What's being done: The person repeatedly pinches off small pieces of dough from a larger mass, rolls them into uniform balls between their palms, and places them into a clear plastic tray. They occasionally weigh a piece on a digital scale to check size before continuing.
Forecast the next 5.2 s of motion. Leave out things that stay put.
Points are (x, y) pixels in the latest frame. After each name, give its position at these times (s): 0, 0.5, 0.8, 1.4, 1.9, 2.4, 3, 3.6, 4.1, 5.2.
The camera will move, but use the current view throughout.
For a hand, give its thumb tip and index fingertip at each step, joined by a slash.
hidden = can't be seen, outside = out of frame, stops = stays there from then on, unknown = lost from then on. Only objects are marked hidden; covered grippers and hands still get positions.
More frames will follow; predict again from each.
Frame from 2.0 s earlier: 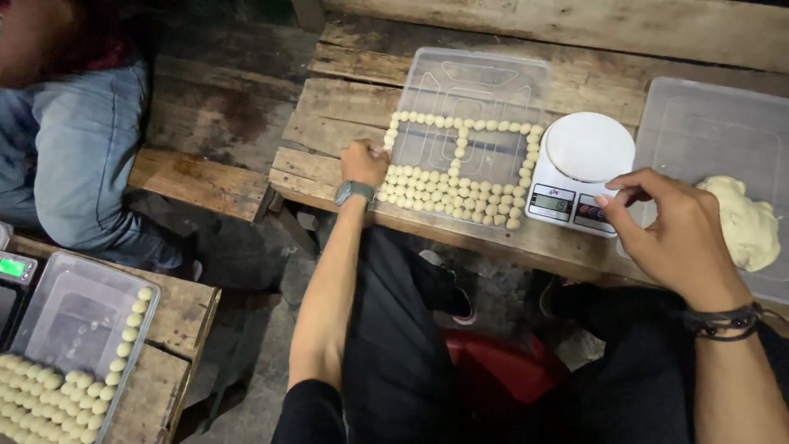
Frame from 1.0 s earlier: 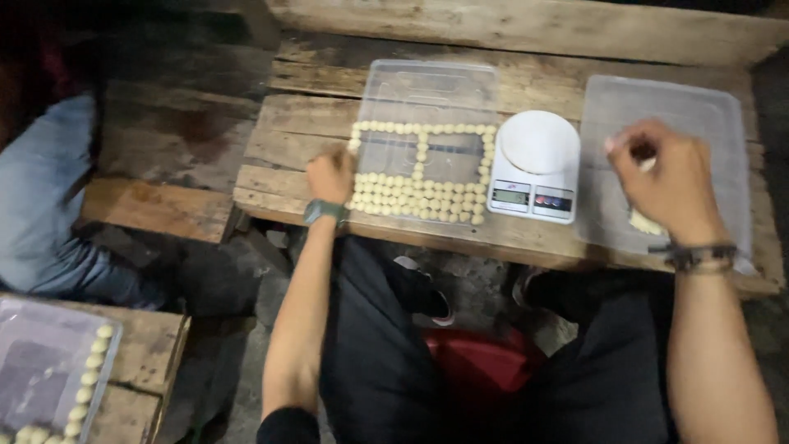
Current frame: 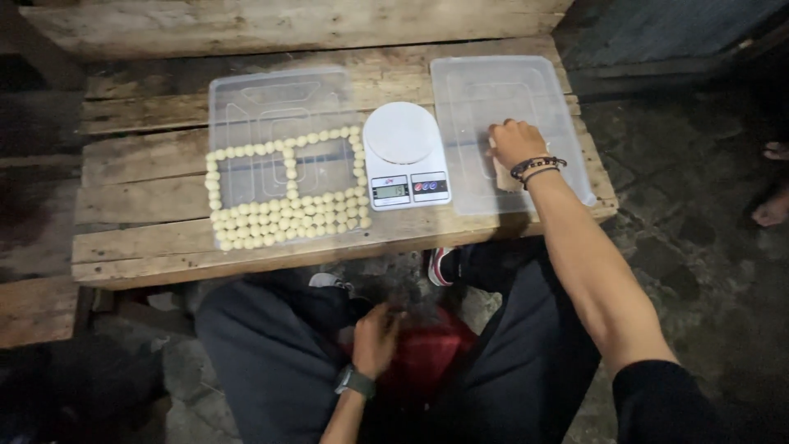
small dough ball: hidden hidden hidden hidden hidden (407, 273) (398, 274) (404, 293) (393, 266) (372, 265)
left hand: (399, 317)/(403, 311) (397, 311)/(393, 306) (397, 308)/(390, 304) (403, 312)/(403, 305) (400, 311)/(401, 304) (393, 270)/(406, 261) (391, 274)/(391, 266) (396, 293)/(403, 283) (382, 272)/(388, 257) (369, 268)/(370, 248)
right hand: (490, 150)/(494, 136) (504, 137)/(504, 136) (516, 129)/(510, 131) (530, 154)/(522, 143) (539, 144)/(525, 146) (406, 272)/(402, 264) (402, 259)/(399, 252) (502, 134)/(500, 134) (461, 145)/(458, 139) (372, 274)/(370, 262)

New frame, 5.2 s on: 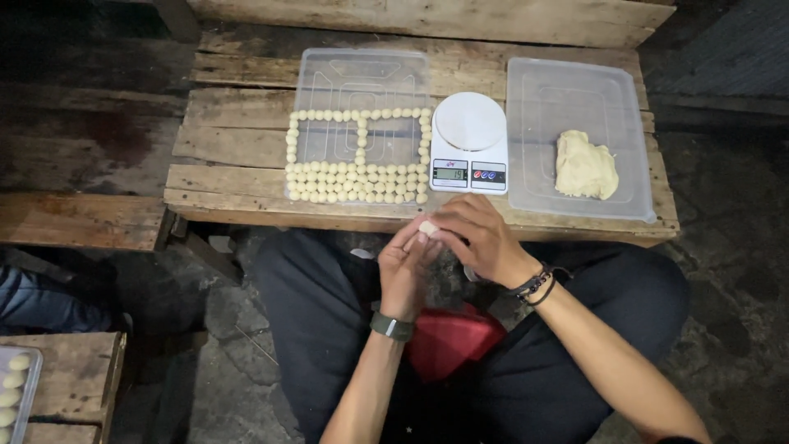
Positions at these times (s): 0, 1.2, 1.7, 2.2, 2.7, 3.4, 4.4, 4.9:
left hand: (423, 232)/(426, 216) (419, 236)/(414, 210) (443, 244)/(442, 219) (444, 267)/(457, 239) (405, 269)/(447, 240) (395, 242)/(446, 204) (380, 221)/(447, 194) (403, 250)/(416, 222)
right hand: (430, 233)/(429, 223) (437, 226)/(426, 226) (432, 224)/(423, 192) (433, 258)/(441, 192) (400, 304)/(402, 242) (398, 340)/(392, 233) (433, 243)/(464, 209) (397, 232)/(459, 206)

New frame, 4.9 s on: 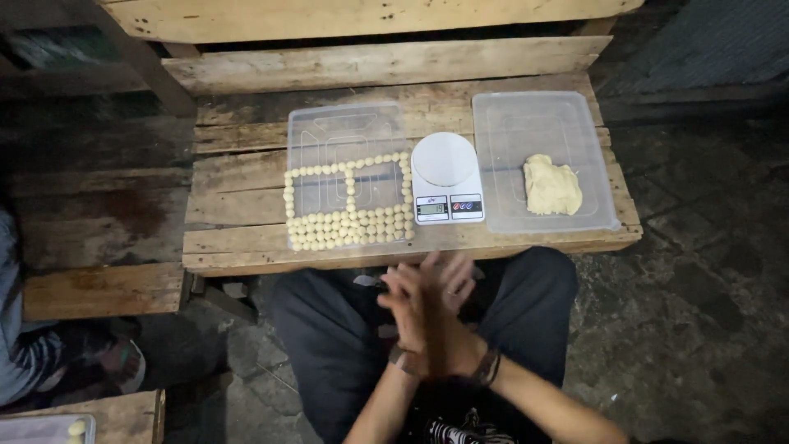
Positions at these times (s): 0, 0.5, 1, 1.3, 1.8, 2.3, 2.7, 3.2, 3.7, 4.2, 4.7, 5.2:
small dough ball: hidden hidden (358, 237) (352, 205) (343, 161) stops
small dough ball: hidden hidden hidden hidden hidden hidden hidden hidden hidden (488, 159) (443, 166) (448, 157)
left hand: (399, 286)/(408, 258) (421, 304)/(444, 296) (372, 230)/(373, 229) (329, 159)/(342, 149) (332, 163)/(351, 157) (341, 154)/(349, 147) (420, 269)/(424, 266) (409, 303)/(417, 297) (411, 304)/(417, 297) (377, 301)/(382, 292) (366, 306)/(368, 298) (365, 304)/(368, 297)
right hand: (390, 277)/(438, 250) (417, 313)/(411, 277) (541, 245)/(528, 236) (592, 262)/(579, 256) (594, 262)/(585, 262) (579, 240)/(580, 238) (523, 179)/(539, 157) (536, 167)/(537, 167) (550, 165)/(540, 163) (487, 155)/(482, 153) (448, 163)/(442, 165) (537, 170)/(541, 159)

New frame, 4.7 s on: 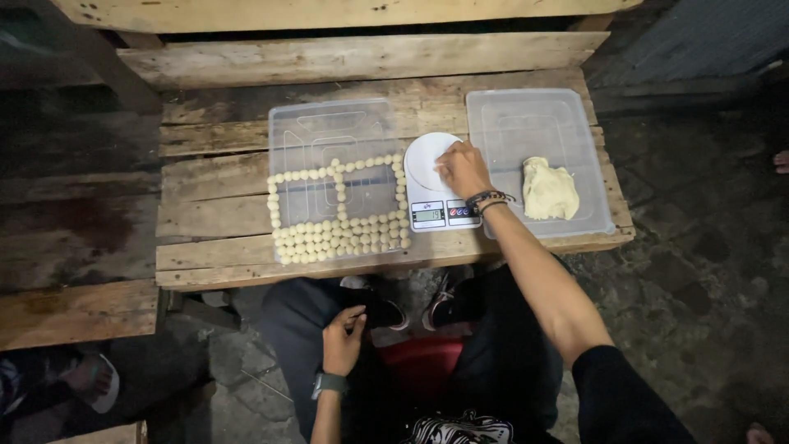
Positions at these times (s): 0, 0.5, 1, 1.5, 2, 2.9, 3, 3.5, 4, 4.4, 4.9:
small dough ball: (438, 166) (443, 157) (443, 157) (443, 157) (442, 168) (439, 192) (437, 215) (424, 240) (427, 256) (413, 259) (408, 249)
left hand: (363, 316)/(365, 307) (362, 314)/(364, 306) (361, 314)/(363, 305) (361, 314)/(365, 306) (361, 315)/(365, 307) (406, 261)/(403, 247) (429, 245)/(419, 225) (424, 247)/(421, 231) (416, 257)/(427, 249) (409, 256)/(406, 246) (400, 259)/(402, 248)
right hand: (444, 164)/(437, 166) (534, 171)/(539, 159) (540, 164)/(534, 165) (491, 147)/(479, 137) (461, 162)/(439, 156) (444, 192)/(444, 178) (439, 217)/(442, 202) (445, 247)/(431, 238) (432, 260)/(428, 255) (425, 274)/(444, 272) (448, 246)/(441, 253)

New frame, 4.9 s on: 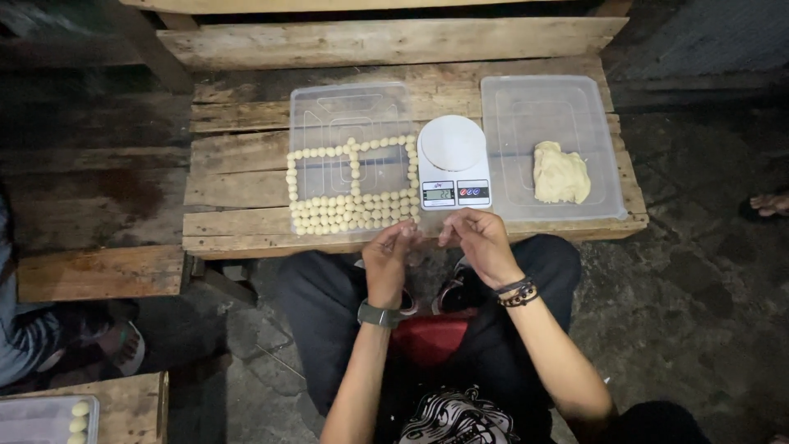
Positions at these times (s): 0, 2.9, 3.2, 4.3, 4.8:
left hand: (407, 229)/(409, 220) (369, 255)/(412, 222) (364, 257)/(418, 233) (390, 250)/(433, 231) (367, 167)/(370, 153)
right hand: (454, 217)/(446, 224) (394, 295)/(410, 235) (400, 281)/(402, 236) (391, 291)/(395, 224) (474, 241)/(482, 246)

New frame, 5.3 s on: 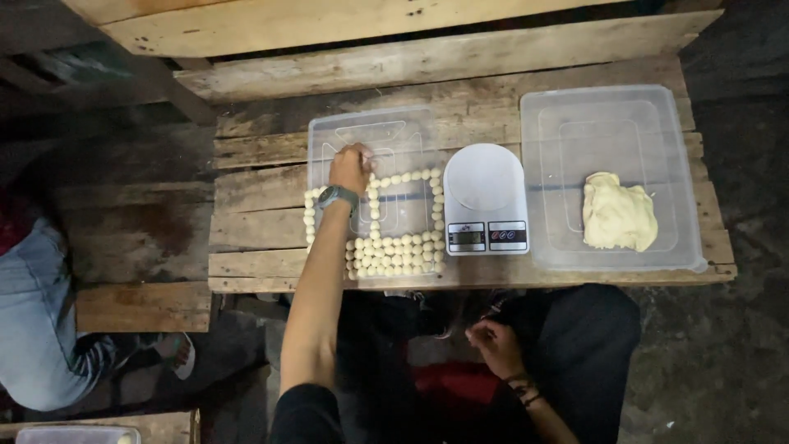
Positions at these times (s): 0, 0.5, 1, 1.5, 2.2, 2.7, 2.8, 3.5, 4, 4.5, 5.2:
small dough piece: hidden hidden hidden hidden hidden (558, 173) (527, 177) (479, 163) stops
left hand: (361, 166)/(371, 157) (364, 164)/(370, 169) (386, 260)/(392, 260) (396, 333)/(398, 328) (388, 325)/(392, 324) stops
right hand: (467, 333)/(468, 337) (467, 332)/(469, 336) (595, 209)/(620, 193) (600, 191)/(597, 182) (608, 186)/(604, 177) (562, 176)/(567, 165) (526, 178)/(534, 176) (515, 180)/(506, 175) (590, 204)/(602, 196) (611, 198)/(600, 196) (489, 157)/(486, 160)

